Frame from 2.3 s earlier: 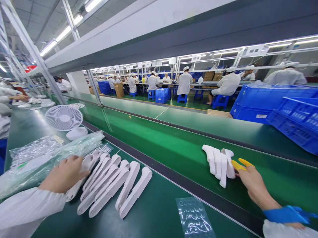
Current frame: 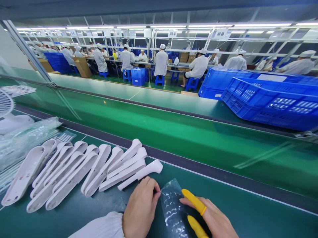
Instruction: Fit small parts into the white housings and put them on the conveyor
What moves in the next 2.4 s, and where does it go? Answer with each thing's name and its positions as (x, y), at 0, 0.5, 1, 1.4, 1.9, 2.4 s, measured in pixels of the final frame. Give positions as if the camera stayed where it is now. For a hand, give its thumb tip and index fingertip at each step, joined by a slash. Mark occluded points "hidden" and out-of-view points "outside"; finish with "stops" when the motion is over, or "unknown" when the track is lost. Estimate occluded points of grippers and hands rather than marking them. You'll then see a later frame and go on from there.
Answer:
clear plastic sheet of round stickers: (175, 212) (173, 215) (176, 213) (179, 214) (185, 214) (188, 215)
left hand: (156, 190)/(160, 193) (167, 184)/(162, 183) (169, 185)/(160, 173) (172, 189)/(166, 174) (176, 190)/(178, 185) (170, 193)/(179, 186)
right hand: outside/(180, 198) (178, 190)/(170, 187) (178, 186)/(169, 188) (181, 187)/(177, 198) (193, 193)/(192, 202) (189, 186)/(185, 190)

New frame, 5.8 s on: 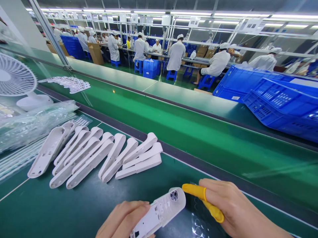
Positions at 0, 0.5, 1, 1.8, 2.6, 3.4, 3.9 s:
clear plastic sheet of round stickers: (201, 223) (201, 223) (201, 223) (214, 217) (204, 226) (206, 209) (218, 214)
white plastic housing: hidden hidden (182, 173) (221, 147) stops
right hand: (204, 197)/(203, 212) (194, 194)/(183, 188) (198, 175)/(194, 157) (213, 168)/(209, 163) (208, 201)/(195, 205) outside (237, 222)/(235, 231)

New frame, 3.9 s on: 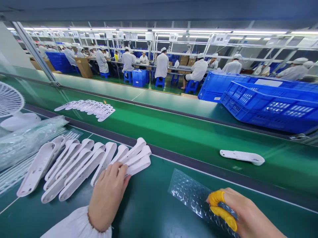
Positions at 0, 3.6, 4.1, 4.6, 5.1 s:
clear plastic sheet of round stickers: (198, 198) (234, 220) (234, 220) (219, 213) (224, 222)
white plastic housing: (135, 167) (168, 225) (194, 141) (238, 154) (238, 154)
left hand: (129, 172)/(129, 169) (149, 200)/(148, 193) (172, 179)/(178, 174) (170, 182)/(171, 184) (180, 199)/(165, 183)
right hand: (212, 202)/(212, 210) (186, 225)/(177, 195) (199, 141)/(200, 138) (200, 197)/(194, 188) (192, 210)/(183, 211)

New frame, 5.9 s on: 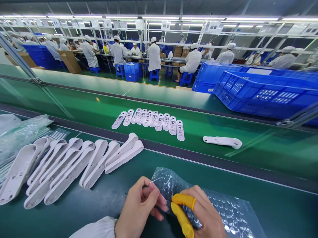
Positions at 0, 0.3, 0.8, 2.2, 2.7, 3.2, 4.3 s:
clear plastic sheet of round stickers: (211, 205) (210, 204) (203, 198) (180, 207) (175, 229) stops
white plastic housing: (126, 157) (126, 157) (126, 157) (126, 157) (127, 154) (144, 176) (162, 210)
left hand: (166, 184)/(156, 191) (163, 183)/(154, 191) (162, 192)/(154, 199) (190, 171)/(198, 166) (118, 164)/(118, 159) (132, 172)/(133, 181) (151, 200)/(153, 215)
right hand: (180, 202)/(174, 201) (177, 207)/(173, 203) (170, 205)/(166, 207) unknown

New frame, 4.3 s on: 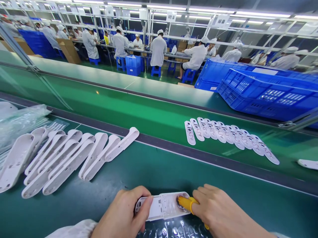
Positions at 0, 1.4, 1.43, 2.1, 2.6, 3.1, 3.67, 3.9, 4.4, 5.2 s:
clear plastic sheet of round stickers: (174, 229) (174, 229) (174, 229) (174, 229) (174, 229) (179, 232) (162, 224) (162, 226) (166, 223) (177, 221)
white plastic housing: (163, 206) (159, 204) (159, 204) (159, 204) (158, 207) (185, 133) (198, 137) stops
white plastic housing: (123, 144) (123, 144) (123, 144) (123, 144) (123, 144) (123, 144) (123, 144) (123, 144) (123, 144) (145, 165)
left hand: (152, 195)/(153, 210) (145, 196)/(145, 207) (145, 197)/(145, 208) (148, 196)/(146, 209) (146, 194)/(146, 199) (112, 233)/(116, 232) (152, 202)/(155, 206) (154, 203)/(158, 207) (144, 212)/(153, 210) (135, 163)/(138, 172)
right hand: (192, 212)/(196, 217) (206, 192)/(210, 215) (206, 192)/(209, 214) (204, 196)/(205, 214) (180, 211)/(169, 186) (196, 136)/(193, 132) (169, 202)/(164, 211) (164, 204)/(160, 209) (178, 205)/(169, 210) (194, 185)/(186, 190)

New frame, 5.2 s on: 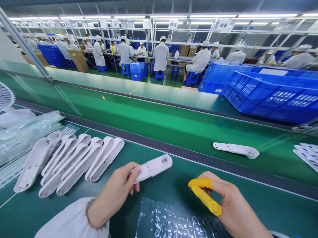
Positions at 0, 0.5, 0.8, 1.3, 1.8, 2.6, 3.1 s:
white plastic housing: (151, 169) (171, 202) (172, 204) (174, 204) (172, 199) (172, 200) (190, 136)
left hand: (141, 167)/(144, 175) (162, 196)/(167, 204) (162, 198)/(167, 211) (163, 198)/(168, 211) (163, 194)/(165, 204) (159, 189)/(161, 192) (140, 210)/(148, 204)
right hand: (201, 190)/(192, 196) (200, 199)/(196, 209) (201, 203)/(196, 213) (208, 202)/(199, 210) (230, 199)/(226, 215) (194, 201)/(182, 190) (201, 139)/(198, 134)

